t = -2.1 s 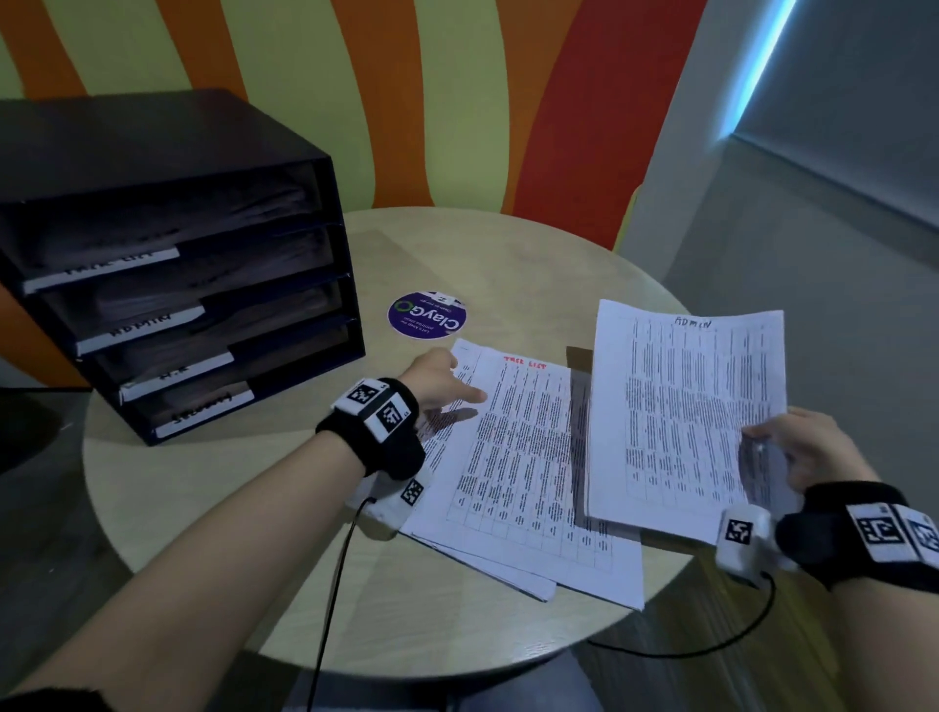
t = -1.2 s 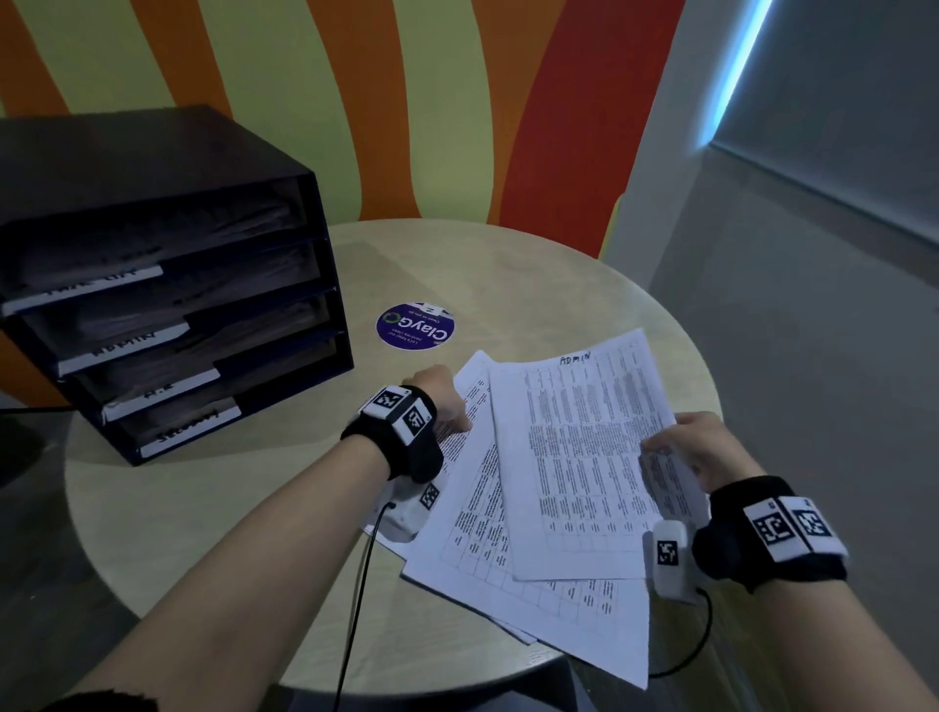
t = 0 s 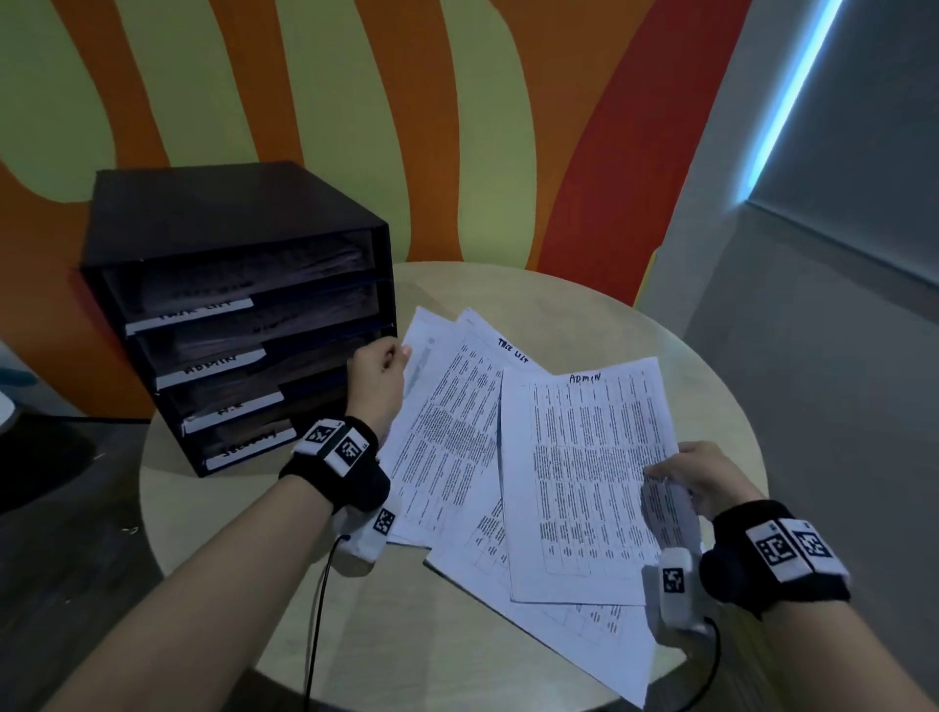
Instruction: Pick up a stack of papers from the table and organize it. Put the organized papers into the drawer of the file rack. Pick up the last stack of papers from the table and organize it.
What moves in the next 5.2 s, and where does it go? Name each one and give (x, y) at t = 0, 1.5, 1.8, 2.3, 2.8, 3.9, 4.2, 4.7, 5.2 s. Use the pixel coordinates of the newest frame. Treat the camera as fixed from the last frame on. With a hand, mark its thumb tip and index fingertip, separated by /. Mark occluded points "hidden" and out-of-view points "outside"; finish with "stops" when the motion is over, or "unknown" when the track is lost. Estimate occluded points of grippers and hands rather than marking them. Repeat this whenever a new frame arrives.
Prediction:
stack of printed papers headed ADMIN: (590, 484) (463, 341) (466, 375) (417, 366) (312, 358) hidden hidden hidden hidden
stack of printed papers headed TASK LIST: (467, 477) (473, 604) (473, 604) (473, 604) (473, 604) (473, 604) (473, 604) (554, 511) (565, 471)
left hand: (405, 343)/(404, 369) (375, 324)/(393, 320) (368, 316)/(384, 317) (253, 382)/(220, 346) (274, 422)/(243, 352) (297, 396)/(268, 360) (403, 431)/(372, 399) (481, 436)/(461, 409) (470, 433)/(481, 401)
right hand: (653, 480)/(653, 474) (540, 311)/(601, 228) (516, 341)/(512, 334) (492, 392)/(490, 381) (341, 396)/(320, 372) (312, 326)/(317, 344) (533, 387)/(546, 389) (602, 536)/(658, 490) (554, 459)/(607, 421)

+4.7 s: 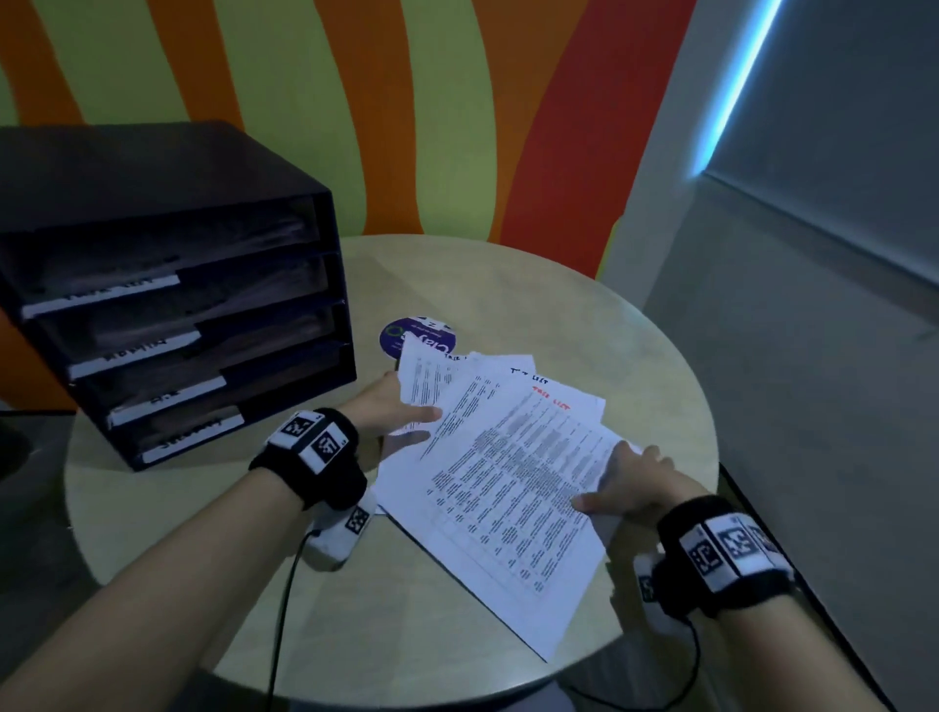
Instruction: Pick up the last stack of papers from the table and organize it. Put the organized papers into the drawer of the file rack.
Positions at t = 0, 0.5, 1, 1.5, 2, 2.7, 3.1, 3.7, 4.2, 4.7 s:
stack of printed papers headed TASK LIST: (506, 492) (512, 453) (579, 215) (532, 288) hidden hidden hidden (378, 445) (314, 474) (117, 460)
left hand: (441, 414)/(420, 387) (430, 412)/(440, 378) (441, 242)/(450, 226) (437, 277)/(441, 294) (416, 257)/(376, 185) (363, 308)/(353, 286) (351, 313)/(337, 292) (273, 475)/(217, 436) (213, 396)/(212, 387) (64, 334)/(53, 229)
right hand: (563, 507)/(617, 459) (514, 435)/(568, 394) (580, 276)/(581, 252) (564, 301)/(593, 267) (592, 277)/(579, 270) (540, 351)/(533, 316) (518, 355)/(525, 316) (525, 395)/(516, 376) (509, 407)/(496, 389) (485, 372)/(471, 350)

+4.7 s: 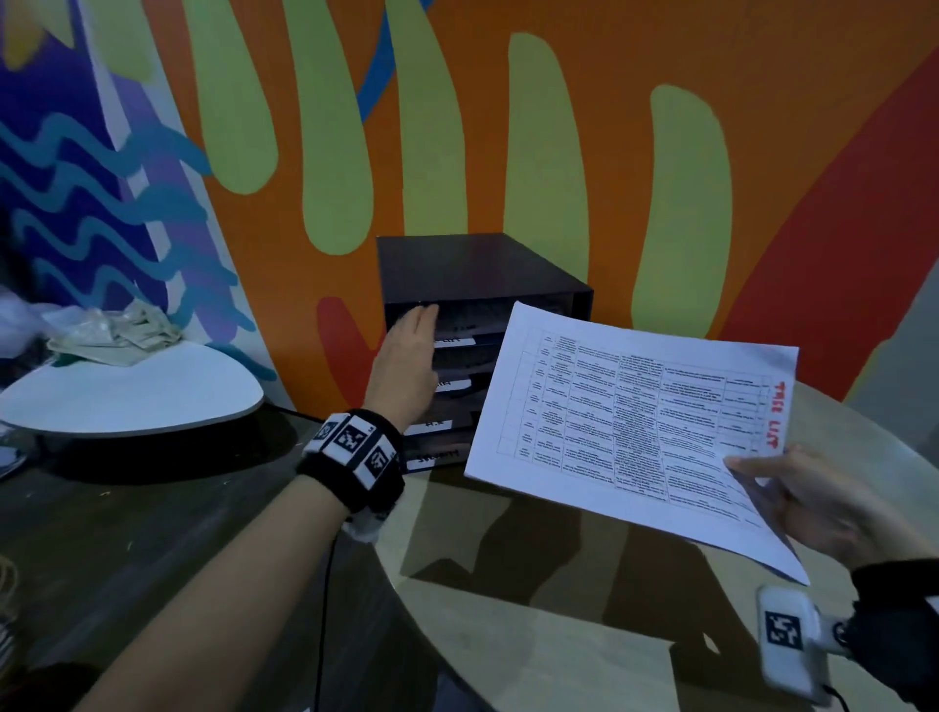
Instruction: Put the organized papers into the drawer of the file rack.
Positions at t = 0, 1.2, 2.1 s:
stack of printed papers headed TASK LIST: (637, 430) (519, 345) (482, 321)
left hand: (412, 366)/(427, 301) (427, 397)/(433, 383) (431, 394)/(435, 358)
right hand: (723, 469)/(710, 444) (595, 388)/(588, 366) (485, 330)/(480, 331)

